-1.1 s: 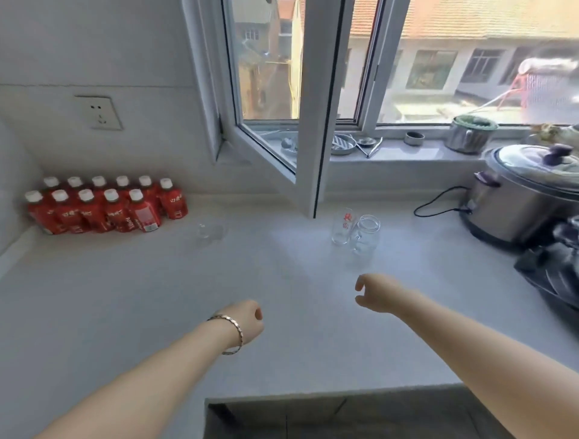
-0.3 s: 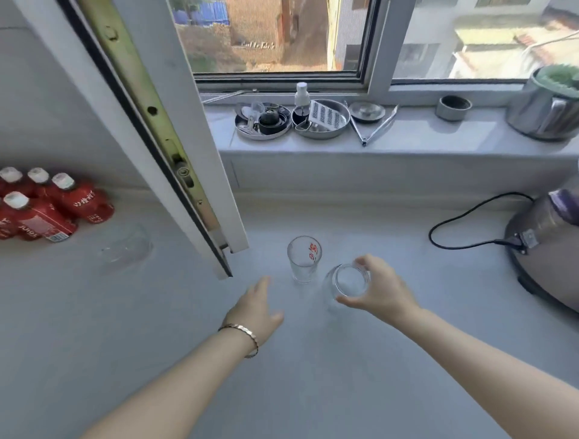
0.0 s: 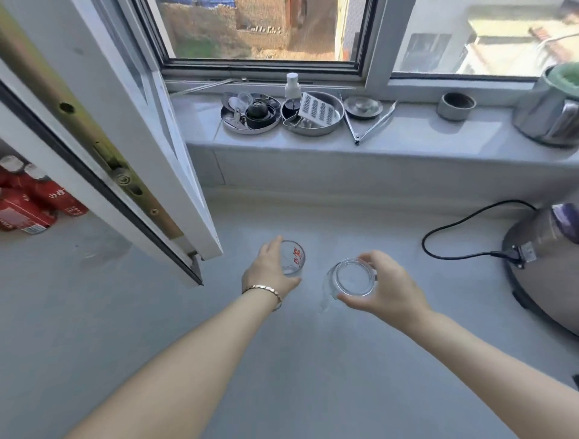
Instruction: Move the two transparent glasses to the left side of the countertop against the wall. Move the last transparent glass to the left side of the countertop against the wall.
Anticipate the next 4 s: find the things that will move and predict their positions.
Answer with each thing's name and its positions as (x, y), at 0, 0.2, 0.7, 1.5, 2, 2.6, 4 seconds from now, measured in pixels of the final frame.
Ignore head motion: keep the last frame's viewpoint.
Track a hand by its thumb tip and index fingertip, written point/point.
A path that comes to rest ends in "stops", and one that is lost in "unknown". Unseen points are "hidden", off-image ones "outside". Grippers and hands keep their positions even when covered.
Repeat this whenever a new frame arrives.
clear glass with red print: (289, 259) (270, 288) outside hidden hidden hidden hidden
clear glass jar mug with handle: (351, 281) (333, 291) outside hidden hidden hidden hidden
left hand: (299, 275)/(281, 236) (285, 302)/(262, 267) outside unknown
right hand: (335, 296)/(352, 264) (321, 307)/(333, 271) outside unknown

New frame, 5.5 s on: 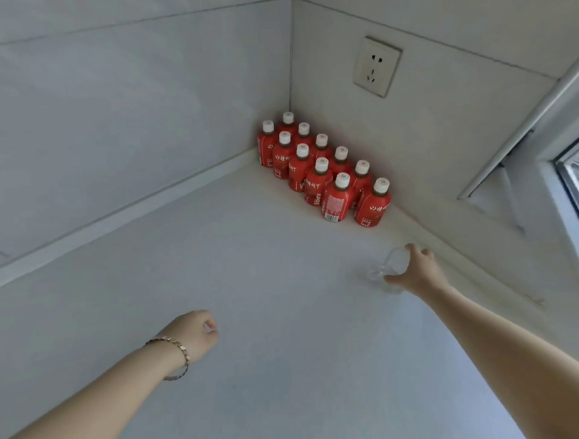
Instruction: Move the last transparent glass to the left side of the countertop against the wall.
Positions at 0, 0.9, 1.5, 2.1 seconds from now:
right hand: (384, 280)/(404, 247) outside outside outside

